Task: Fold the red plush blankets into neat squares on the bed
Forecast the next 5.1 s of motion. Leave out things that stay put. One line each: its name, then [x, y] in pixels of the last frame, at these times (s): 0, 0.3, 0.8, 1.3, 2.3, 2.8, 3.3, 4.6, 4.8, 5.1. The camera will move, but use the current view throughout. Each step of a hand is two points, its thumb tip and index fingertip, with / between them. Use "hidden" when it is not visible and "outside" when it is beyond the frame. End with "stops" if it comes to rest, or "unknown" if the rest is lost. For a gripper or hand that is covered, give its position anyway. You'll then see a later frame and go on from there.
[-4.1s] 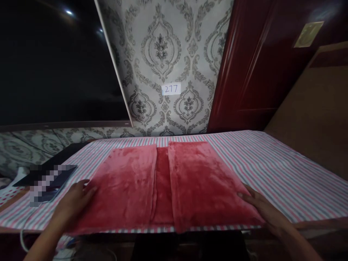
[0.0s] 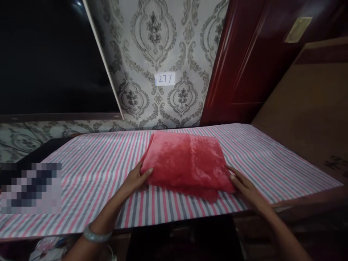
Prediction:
red plush blanket: [186, 161] [182, 159] [177, 162] [178, 160] [166, 132] [166, 160] stops
left hand: [155, 171]/[151, 165] [147, 155]/[144, 151] [139, 157]/[139, 159] [148, 161]/[146, 158] [112, 131]/[112, 124] unknown
right hand: [228, 174]/[223, 167] [224, 169]/[222, 158] [223, 184]/[222, 174] unknown

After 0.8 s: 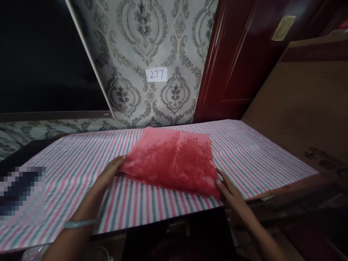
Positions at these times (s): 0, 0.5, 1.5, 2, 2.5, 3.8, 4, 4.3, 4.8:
red plush blanket: [171, 159] [172, 157] [158, 129] [160, 157] [160, 157] [159, 156] [157, 156] [159, 156] [161, 156]
left hand: [131, 156]/[131, 158] [140, 159]/[139, 157] [97, 130]/[98, 122] unknown

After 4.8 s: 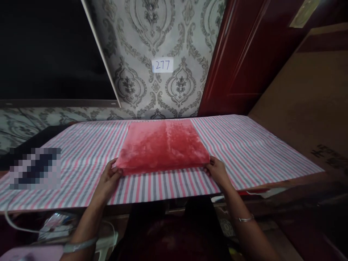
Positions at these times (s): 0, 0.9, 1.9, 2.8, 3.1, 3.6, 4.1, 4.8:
left hand: [125, 170]/[119, 158] [126, 165]/[123, 170] [150, 130]/[146, 126] [149, 128]/[144, 124] [155, 134]/[153, 126] [159, 143]/[158, 135] [161, 143]/[159, 136] [149, 138]/[143, 132]
right hand: [203, 163]/[204, 162] [201, 157]/[203, 160] [173, 128]/[174, 126] [173, 126]/[174, 124] [166, 129]/[164, 122] [165, 139]/[163, 132] [167, 140]/[164, 133] [167, 141]/[166, 135]

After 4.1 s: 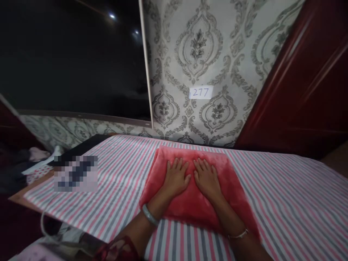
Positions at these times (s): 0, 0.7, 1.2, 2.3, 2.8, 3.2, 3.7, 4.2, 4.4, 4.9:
red plush blanket: [193, 186] [193, 186] [193, 186] [193, 186] [195, 183] [195, 184] [192, 182] [218, 182] [223, 230] [196, 210]
left hand: [190, 176]/[189, 164] [177, 165]/[171, 155] [181, 175]/[177, 161] [165, 196]/[166, 180] [154, 189]/[147, 176] [153, 184]/[149, 170] [148, 204]/[153, 183] [142, 159]/[142, 147] [151, 130]/[150, 127] [177, 158]/[175, 149]
right hand: [197, 172]/[194, 162] [198, 174]/[196, 164] [199, 182]/[195, 170] [228, 214]/[223, 194] [239, 216]/[243, 196] [242, 213]/[250, 194] [243, 228]/[230, 202] [305, 188]/[294, 160] [299, 150]/[288, 135] [222, 162]/[220, 154]

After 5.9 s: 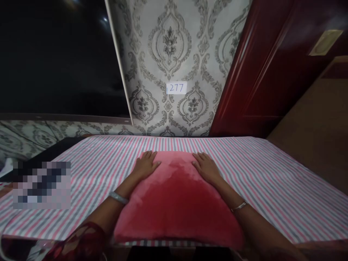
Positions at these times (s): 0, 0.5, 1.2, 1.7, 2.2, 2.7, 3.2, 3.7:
left hand: [159, 161]/[156, 153] [158, 162]/[156, 154] [176, 179]/[173, 163] [176, 180]/[173, 164] [174, 180]/[172, 163] [170, 208]/[171, 187] [170, 206]/[171, 186] [176, 228]/[181, 203]
right hand: [194, 161]/[193, 154] [195, 162]/[194, 155] [180, 172]/[176, 161] [180, 173]/[176, 163] [182, 176]/[178, 163] [190, 205]/[185, 187] [191, 203]/[186, 186] [191, 229]/[183, 205]

